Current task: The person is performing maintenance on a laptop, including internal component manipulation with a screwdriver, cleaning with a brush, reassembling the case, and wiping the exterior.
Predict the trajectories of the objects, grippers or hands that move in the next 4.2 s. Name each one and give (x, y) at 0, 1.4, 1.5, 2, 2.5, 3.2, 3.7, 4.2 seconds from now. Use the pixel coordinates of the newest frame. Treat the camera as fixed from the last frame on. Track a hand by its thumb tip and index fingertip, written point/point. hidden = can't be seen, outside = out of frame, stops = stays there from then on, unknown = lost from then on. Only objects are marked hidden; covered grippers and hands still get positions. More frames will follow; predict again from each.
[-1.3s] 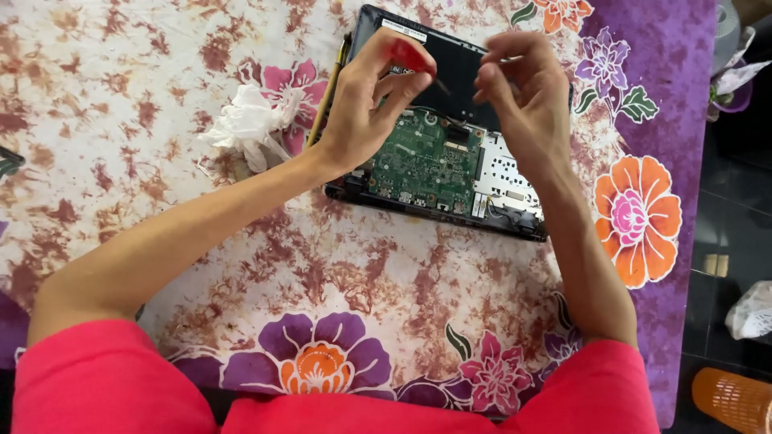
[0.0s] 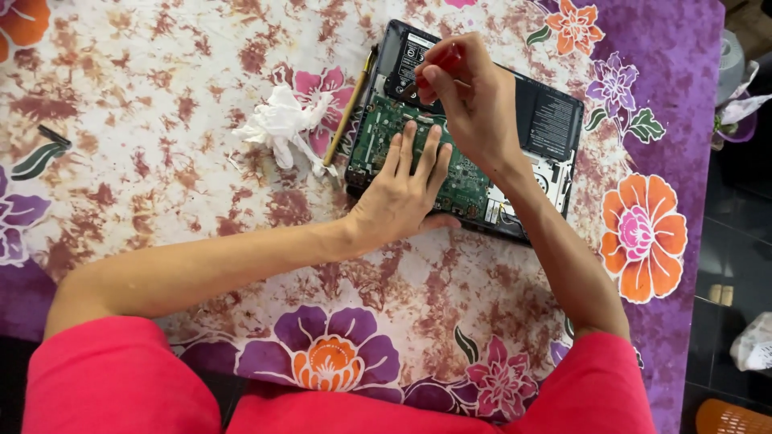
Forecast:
red-handled screwdriver: (437, 70) (421, 85) (423, 83) (444, 65) (450, 70) (450, 73) (445, 81) (458, 89)
right hand: (429, 68)/(429, 62) (407, 95)/(406, 87) (407, 93)/(408, 86) (448, 52)/(448, 51) (463, 54)/(457, 57) (463, 58)/(456, 61) (456, 66)/(449, 70) (467, 80)/(464, 75)

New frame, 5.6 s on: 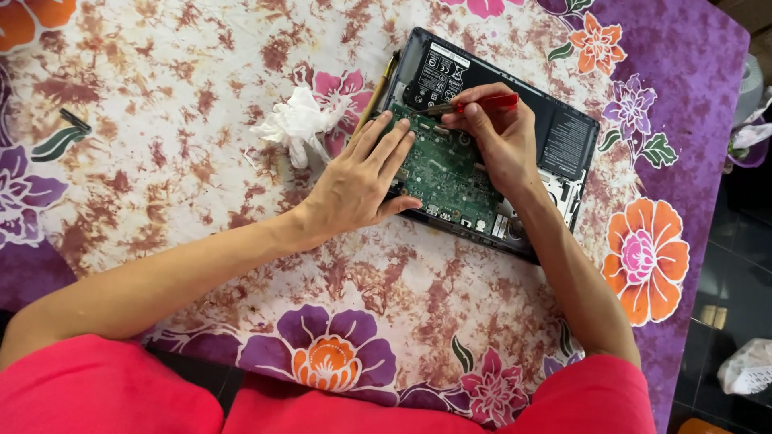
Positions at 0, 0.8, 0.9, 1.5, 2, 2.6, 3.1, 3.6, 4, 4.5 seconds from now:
red-handled screwdriver: (470, 106) (472, 105) (473, 103) (469, 97) (455, 89) (445, 86) (449, 70) (439, 75) (449, 74) (438, 73)
left hand: (426, 205)/(413, 134) (410, 115)/(408, 110) (411, 118)/(408, 110) (409, 115)/(408, 110) (404, 117)/(406, 110) (403, 115)/(403, 108) (431, 100)/(422, 91) (451, 105)/(432, 83) (446, 98)/(439, 92) (442, 104)/(441, 85)
right hand: (470, 103)/(465, 99) (469, 105)/(463, 101) (469, 105)/(463, 101) (445, 102)/(447, 98) (433, 96)/(440, 94) (418, 91)/(436, 95) (414, 78)/(440, 85) (429, 70)/(443, 80) (444, 79)/(453, 81) (429, 80)/(448, 84)

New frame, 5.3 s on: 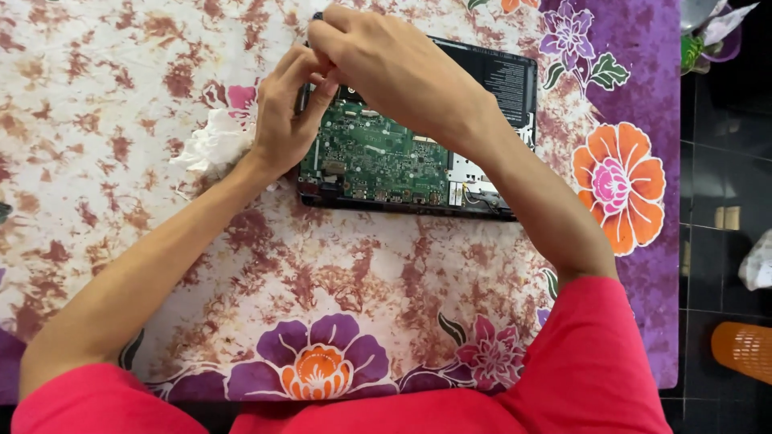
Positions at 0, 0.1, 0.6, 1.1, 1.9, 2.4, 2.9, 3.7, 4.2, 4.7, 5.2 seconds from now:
red-handled screwdriver: (326, 63) (328, 65) (331, 77) (337, 66) (336, 72) (340, 70) (348, 67) (353, 65) (352, 58) (376, 54) (440, 106)
left hand: (338, 75)/(336, 79) (347, 85)/(334, 63) (346, 89)/(336, 71) (344, 86)/(341, 78) (354, 96)/(349, 79) (348, 89)/(343, 85) (350, 93)/(339, 74) (358, 105)/(345, 76) (348, 92)/(338, 78) (348, 68)/(355, 66) (398, 134)/(396, 118)
right hand: (339, 61)/(338, 63) (338, 61)/(344, 62) (329, 72)/(352, 62) (319, 72)/(366, 61) (313, 61)/(349, 49) (318, 80)/(354, 70) (324, 72)/(370, 64) (316, 74)/(375, 78) (323, 88)/(345, 35) (371, 34)/(382, 43) (452, 90)/(458, 87)

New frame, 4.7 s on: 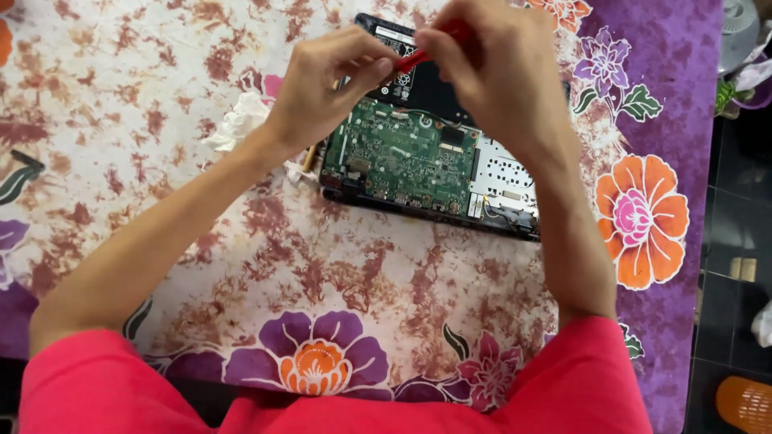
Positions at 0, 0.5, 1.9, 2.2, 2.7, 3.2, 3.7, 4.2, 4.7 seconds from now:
red-handled screwdriver: (420, 55) (479, 112) (541, 154) (539, 157) (532, 160) (560, 157) (557, 140) (504, 135) (488, 118)
left hand: (389, 67)/(396, 65) (432, 135)/(433, 119) (442, 148)/(450, 128) (441, 148)/(448, 128) (444, 148)/(448, 127) (474, 187)/(478, 138) (432, 234)/(457, 225) (430, 268)/(453, 239) (432, 269)/(452, 242)
right hand: (419, 35)/(428, 45) (493, 98)/(500, 95) (592, 161)/(586, 156) (586, 169)/(583, 160) (571, 176)/(578, 169) (589, 167)/(593, 150) (582, 137)/(582, 134) (518, 126)/(520, 124) (494, 110)/(499, 109)

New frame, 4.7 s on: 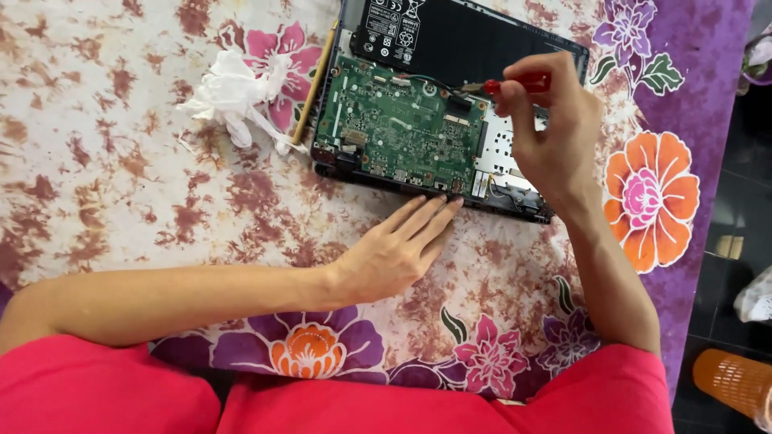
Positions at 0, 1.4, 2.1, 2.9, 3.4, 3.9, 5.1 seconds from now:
red-handled screwdriver: (499, 87) (488, 79) (509, 61) (508, 56) (490, 60) (500, 60) (496, 55)
left hand: (430, 252)/(452, 224) (429, 254)/(452, 232) (498, 76)/(486, 53) (489, 82)/(487, 71) (480, 83)/(486, 79) (486, 89)/(495, 67) (480, 74)/(484, 69)
right hand: (507, 78)/(513, 77) (496, 57)/(507, 66) (477, 42)/(502, 65) (487, 62)/(496, 62) (484, 67)/(494, 72) (483, 73)/(504, 71) (489, 55)/(496, 59)

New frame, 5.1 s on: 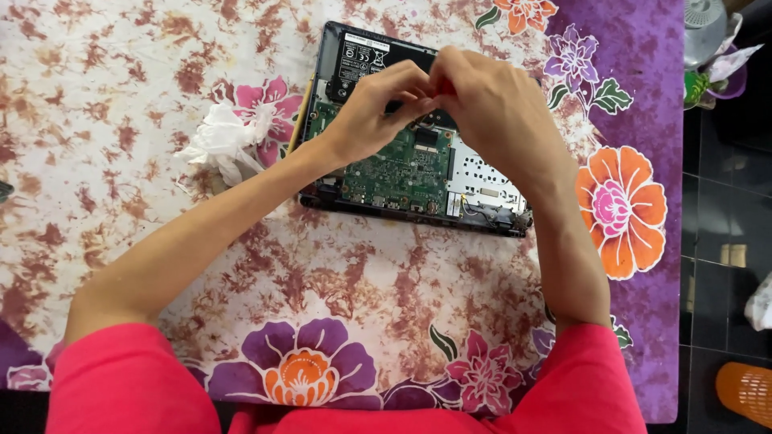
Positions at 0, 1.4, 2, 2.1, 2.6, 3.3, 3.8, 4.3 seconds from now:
red-handled screwdriver: (443, 88) (437, 92) (407, 35) (366, 47) (250, 81) (268, 98) (281, 109) (281, 109)
thin wooden brush: (300, 115) (300, 115) (300, 115) (300, 115) (284, 147) (357, 22) (397, 33) (488, 84)
left hand: (436, 105)/(439, 100) (433, 121)/(435, 115) (398, 58)/(410, 46) outside/(346, 12) (251, 104)/(255, 109) (280, 117)/(275, 98) (331, 150)/(331, 95) (346, 169)/(351, 124)
right hand: (441, 88)/(447, 92) (429, 98)/(438, 94) (404, 74)/(433, 39) (381, 91)/(384, 94) (274, 121)/(272, 111) (358, 21)/(347, 22) (387, 34)/(385, 60) (476, 84)/(474, 90)

